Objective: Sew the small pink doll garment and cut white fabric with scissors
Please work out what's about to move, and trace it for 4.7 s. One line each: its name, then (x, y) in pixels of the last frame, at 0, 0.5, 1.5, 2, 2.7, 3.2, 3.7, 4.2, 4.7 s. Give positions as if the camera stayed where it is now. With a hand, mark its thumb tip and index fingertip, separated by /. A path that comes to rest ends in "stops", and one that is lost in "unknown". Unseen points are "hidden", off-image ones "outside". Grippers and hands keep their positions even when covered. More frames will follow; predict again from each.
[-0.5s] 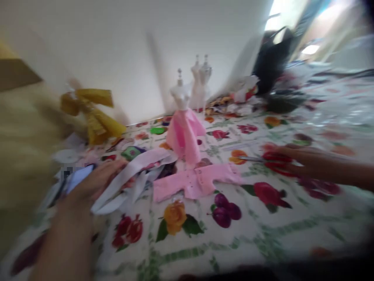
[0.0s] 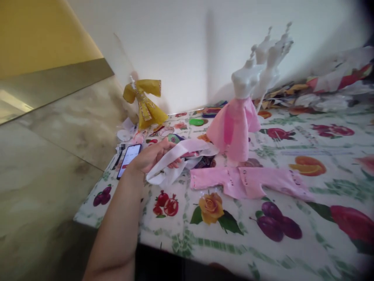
red-handled scissors: hidden hidden (184, 117) (213, 38) outside (237, 41) (223, 70) (213, 103) (201, 112)
white fabric strip: (172, 155) (171, 147) (171, 142) (173, 114) (175, 119) (160, 111) (162, 126) (164, 138) (181, 145)
left hand: (169, 139)/(180, 150) (152, 125)/(170, 124) (165, 140)/(166, 146) (159, 140)/(159, 138) (149, 131)/(147, 132) (130, 126)/(128, 128) unknown

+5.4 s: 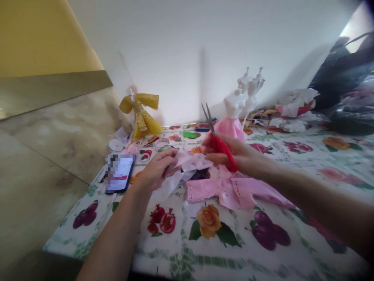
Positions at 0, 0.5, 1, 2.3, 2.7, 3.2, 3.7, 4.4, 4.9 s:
red-handled scissors: (216, 140) (223, 192) (228, 193) (227, 181) (227, 194) (227, 195) (227, 196) (227, 187) (228, 186)
white fabric strip: (186, 161) (189, 160) (200, 169) (196, 167) (200, 170) (199, 171) (195, 173) (200, 172) (200, 167)
left hand: (180, 161)/(179, 159) (185, 154)/(192, 156) (198, 176)/(200, 160) (195, 163)/(195, 153) (209, 177)/(204, 178) (208, 177)/(198, 180) (209, 178)/(202, 181) (207, 166)/(206, 180) (209, 166)/(202, 176)
right hand: (206, 157)/(205, 151) (218, 200)/(223, 212) (222, 202)/(223, 207) (228, 177)/(215, 192) (233, 195)/(227, 218) (227, 198)/(234, 216) (226, 199)/(236, 220) (230, 182)/(219, 211) (231, 176)/(225, 210)

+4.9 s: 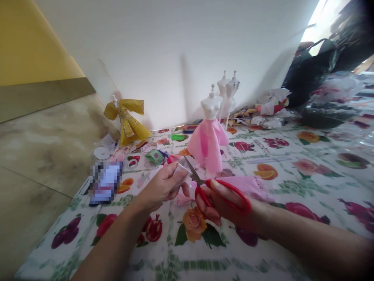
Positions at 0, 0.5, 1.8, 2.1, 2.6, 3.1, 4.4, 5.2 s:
red-handled scissors: (207, 187) (206, 188) (207, 190) (205, 191) (207, 166) (161, 151) (199, 133) (212, 130)
white fabric strip: (181, 170) (182, 169) (186, 174) (186, 177) (177, 174) (147, 166) (168, 171) (176, 168)
left hand: (188, 168)/(184, 179) (185, 169)/(182, 177) (189, 178)/(187, 187) (187, 177)/(185, 184) (173, 158)/(171, 164) (140, 142)/(158, 146) (160, 156)/(172, 157) (170, 175)/(166, 178)
right hand: (210, 177)/(205, 211) (208, 181)/(211, 215) (208, 181)/(209, 219) (206, 183)/(210, 216) (193, 181)/(196, 177) (150, 166)/(158, 158) (183, 153)/(193, 144) (202, 147)/(205, 138)

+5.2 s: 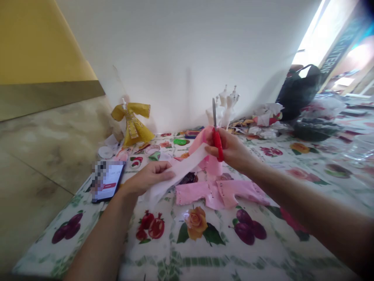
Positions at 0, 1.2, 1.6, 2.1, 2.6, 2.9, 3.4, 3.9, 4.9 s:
red-handled scissors: (216, 134) (252, 116) (265, 98) (283, 91) (288, 79) (287, 74) (292, 76) (269, 117) (262, 107)
white fabric strip: (182, 168) (197, 149) (212, 122) (222, 128) (211, 149) (220, 148) (228, 133) (212, 134) (225, 138)
left hand: (177, 174)/(171, 177) (190, 151)/(185, 155) (203, 121)/(195, 126) (204, 132)/(202, 130) (200, 132)/(199, 142) (215, 155)/(217, 159) (220, 151)/(218, 155) (187, 139)/(191, 134) (238, 134)/(234, 138)
right hand: (206, 149)/(209, 142) (232, 130)/(238, 123) (245, 110)/(249, 106) (263, 105)/(260, 104) (264, 107)/(266, 96) (260, 102)/(263, 91) (260, 103)/(265, 93) (253, 134)/(255, 124) (250, 114)/(244, 120)

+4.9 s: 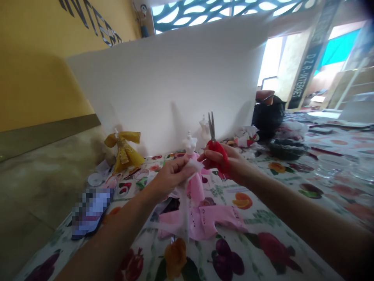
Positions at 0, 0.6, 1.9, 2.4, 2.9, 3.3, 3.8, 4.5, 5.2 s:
red-handled scissors: (214, 145) (221, 145) (214, 133) (221, 130) (206, 134) (200, 136) (199, 137) (223, 130) (156, 165)
white fabric strip: (189, 170) (199, 168) (177, 154) (178, 146) (178, 154) (181, 155) (181, 157) (175, 155) (115, 196)
left hand: (197, 168)/(198, 170) (201, 169)/(200, 168) (179, 147)/(176, 150) (175, 146)/(171, 148) (181, 142)/(180, 146) (191, 144)/(187, 145) (193, 147)/(189, 146) (159, 158)/(156, 160) (115, 189)/(112, 189)
right hand: (205, 151)/(205, 154) (209, 156)/(212, 152) (204, 139)/(206, 136) (210, 137)/(212, 135) (199, 134)/(196, 136) (194, 137)/(192, 139) (193, 137)/(191, 141) (210, 142)/(212, 137) (149, 173)/(160, 169)

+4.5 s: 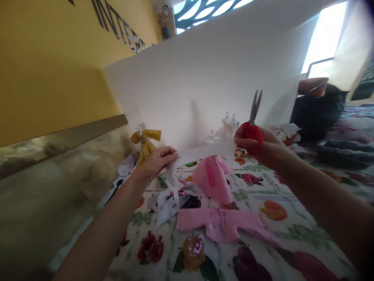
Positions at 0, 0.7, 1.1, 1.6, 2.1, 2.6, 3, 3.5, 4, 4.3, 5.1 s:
red-handled scissors: (251, 129) (176, 162) (177, 214) (180, 212) (180, 210) (180, 208) (181, 207) (182, 205) stops
white fabric strip: (196, 153) (141, 186) (143, 185) (153, 188) (152, 189) (150, 190) (151, 191) (157, 193) (157, 193) (158, 194) (163, 199)
left hand: (180, 156)/(177, 157) (141, 180)/(138, 180) (150, 174)/(147, 175) (159, 175)/(154, 177) (159, 175)/(154, 177) (157, 175)/(154, 176) (159, 175)/(157, 176) (163, 174)/(163, 175) (163, 175)/(163, 175) (166, 177)/(167, 174) (172, 185)/(172, 176)
right hand: (235, 142)/(238, 136) (170, 169)/(180, 166) (166, 220)/(180, 219) (168, 218)/(182, 221) (169, 216)/(184, 222) (170, 216)/(185, 221) (171, 215)/(185, 219) (171, 214)/(183, 220) (171, 213)/(186, 219) (171, 213)/(184, 219) (173, 211)/(185, 217)

